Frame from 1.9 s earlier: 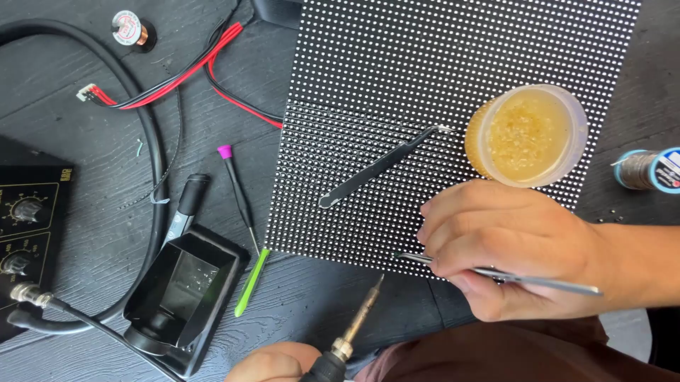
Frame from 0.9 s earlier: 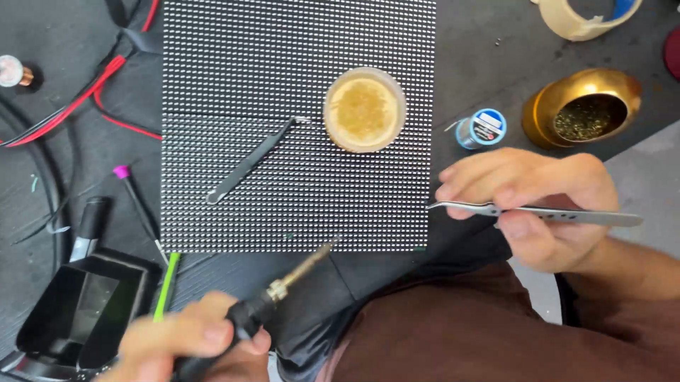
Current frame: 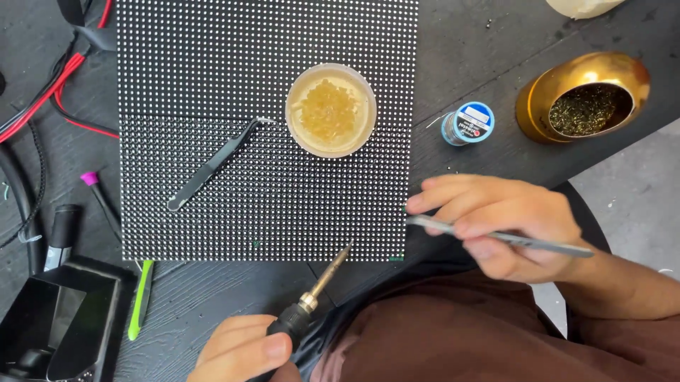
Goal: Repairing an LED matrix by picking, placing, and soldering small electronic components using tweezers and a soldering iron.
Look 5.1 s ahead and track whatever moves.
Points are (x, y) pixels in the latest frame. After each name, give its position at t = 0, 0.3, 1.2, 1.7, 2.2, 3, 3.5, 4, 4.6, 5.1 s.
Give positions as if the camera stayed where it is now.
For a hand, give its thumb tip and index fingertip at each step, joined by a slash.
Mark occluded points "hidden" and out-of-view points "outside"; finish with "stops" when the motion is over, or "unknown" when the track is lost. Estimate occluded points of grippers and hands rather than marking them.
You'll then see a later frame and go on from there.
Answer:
black soldering iron: (293, 322) (289, 327) (310, 316) (310, 323) (311, 333) (308, 345) outside outside (12, 377) (12, 377)
silver curved tweezers: (499, 236) (502, 221) (519, 236) (516, 248) (507, 245) (529, 224) (519, 188) (517, 175) outside outside
left hand: (295, 349)/(280, 345) (293, 353)/(279, 355) outside outside outside/(301, 369) (301, 379)/(308, 375) outside outside outside outside
right hand: (469, 235)/(458, 233) (480, 219)/(466, 216) (491, 221)/(485, 222) (479, 233)/(471, 238) (470, 234)/(470, 235) (496, 212)/(492, 215) (540, 212)/(481, 193) (531, 187)/(520, 180) outside outside

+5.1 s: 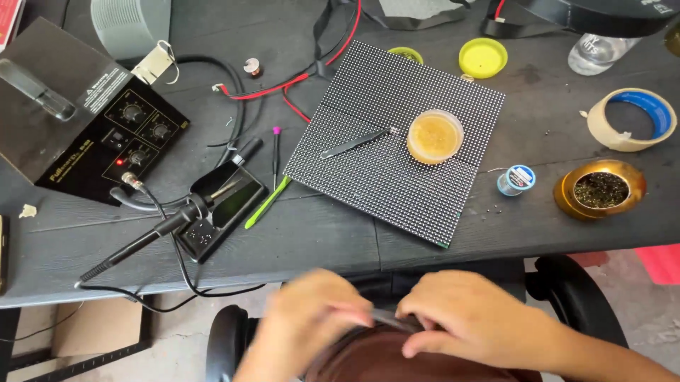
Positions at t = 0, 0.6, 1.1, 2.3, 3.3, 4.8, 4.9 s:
silver curved tweezers: (388, 318) (312, 218) hidden hidden hidden (330, 211) (332, 210)
left hand: (357, 316)/(361, 315) (317, 220)/(317, 213) (344, 195)/(357, 192) (555, 163)/(540, 168) (549, 119)/(535, 122) (334, 212)/(327, 209) (341, 202)/(332, 204)
right hand: (405, 352)/(409, 320) (420, 252)/(436, 229) (424, 244)/(438, 223) (457, 241)/(471, 225) (470, 235)/(479, 222) (445, 217)/(449, 206) (445, 217)/(449, 206)

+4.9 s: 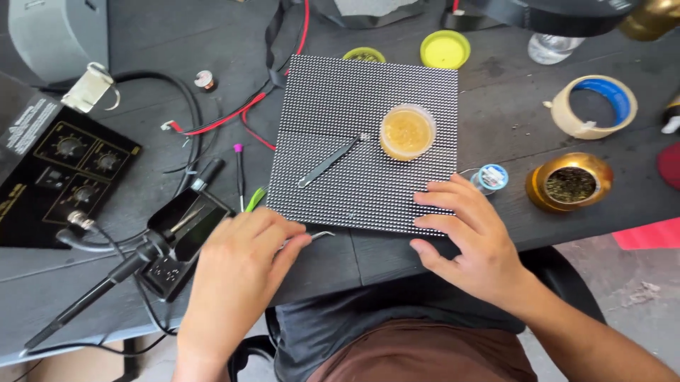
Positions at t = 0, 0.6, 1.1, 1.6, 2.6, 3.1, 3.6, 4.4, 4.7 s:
silver curved tweezers: (299, 239) (286, 246) stops
green toothbrush: (255, 201) (247, 205) (226, 231) (224, 251) (325, 150) (296, 165) (339, 166) (291, 147) (272, 147)
clear spray bottle: (555, 46) (555, 46) (555, 46) (630, 50) (436, 310) (395, 259) (394, 262) (384, 253) (511, 179)
black curved tweezers: (328, 162) (328, 162) (328, 162) (328, 162) (341, 160) (313, 174) (282, 140) (293, 173) (293, 173)
left hand: (304, 234)/(295, 237) (244, 238)/(234, 231) (205, 263)/(206, 259) (215, 280)/(241, 274) (321, 166)/(299, 175) (299, 169)/(259, 186) (336, 183)/(326, 167) (282, 153)/(249, 179) (255, 155)/(267, 154)
right hand: (415, 237)/(418, 226) (586, 177)/(598, 163) (594, 36)/outside (656, 45)/(657, 26) (412, 342)/(412, 255) (361, 279)/(338, 223) (361, 282)/(342, 227) (356, 276)/(340, 221) (483, 182)/(532, 101)

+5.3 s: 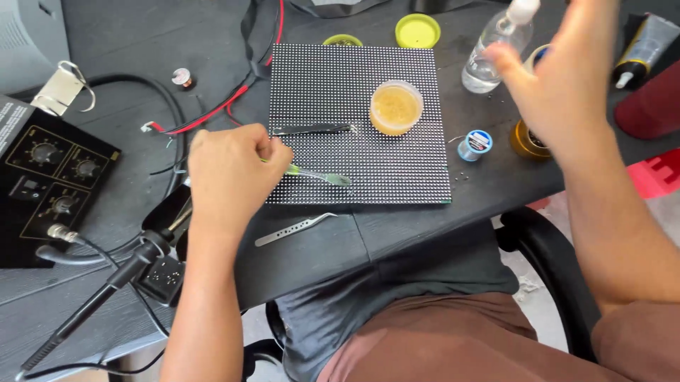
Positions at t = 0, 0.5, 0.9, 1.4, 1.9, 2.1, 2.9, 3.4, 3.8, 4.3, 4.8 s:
green toothbrush: (294, 170) (303, 179) (298, 174) (307, 191) (292, 178) (287, 176) (297, 174) (306, 170) (296, 164) (311, 185) (248, 195)
left hand: (270, 146)/(257, 166) (289, 151)/(272, 171) (280, 148)/(270, 164) (280, 160)/(273, 173) (276, 159)/(271, 171) (271, 159)/(267, 170) (282, 148)/(276, 156) (286, 131)/(280, 144) (284, 134)/(277, 148) (287, 143)/(280, 152) (243, 173)/(219, 207)
right hand: (497, 47)/outside (367, 160)/(339, 158) (369, 167)/(337, 166) (366, 170)/(332, 170) (366, 164)/(332, 169) (365, 166)/(332, 172) (365, 167)/(333, 174) (367, 166)/(336, 171) (368, 165)/(336, 172) (371, 168)/(339, 173) (369, 165)/(337, 165)

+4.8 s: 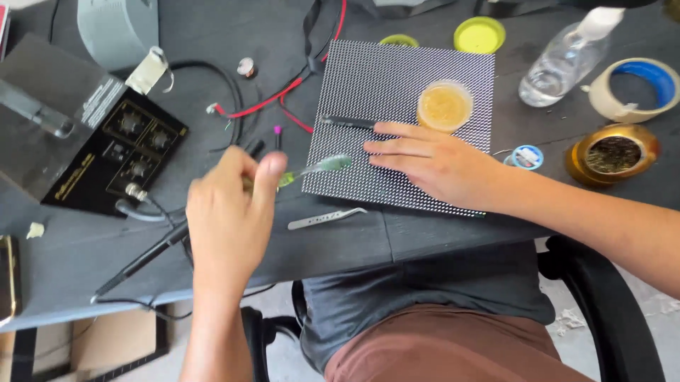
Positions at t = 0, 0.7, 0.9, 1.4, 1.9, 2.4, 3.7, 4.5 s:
silver curved tweezers: (326, 218) (326, 218) (330, 219) (330, 220) (336, 216) (343, 228) (347, 229) (349, 231)
left hand: (283, 158)/(259, 186) (318, 204)/(310, 191) (329, 202)/(325, 197) (342, 185)/(332, 181) (366, 163)/(357, 161) (369, 165)/(358, 167) (370, 167)/(361, 170) (373, 169)/(364, 175)
right hand: (404, 165)/(372, 161) (427, 200)/(412, 168) (429, 191)/(411, 167) (424, 195)/(407, 166) (416, 197)/(405, 168) (419, 191)/(407, 165) stops

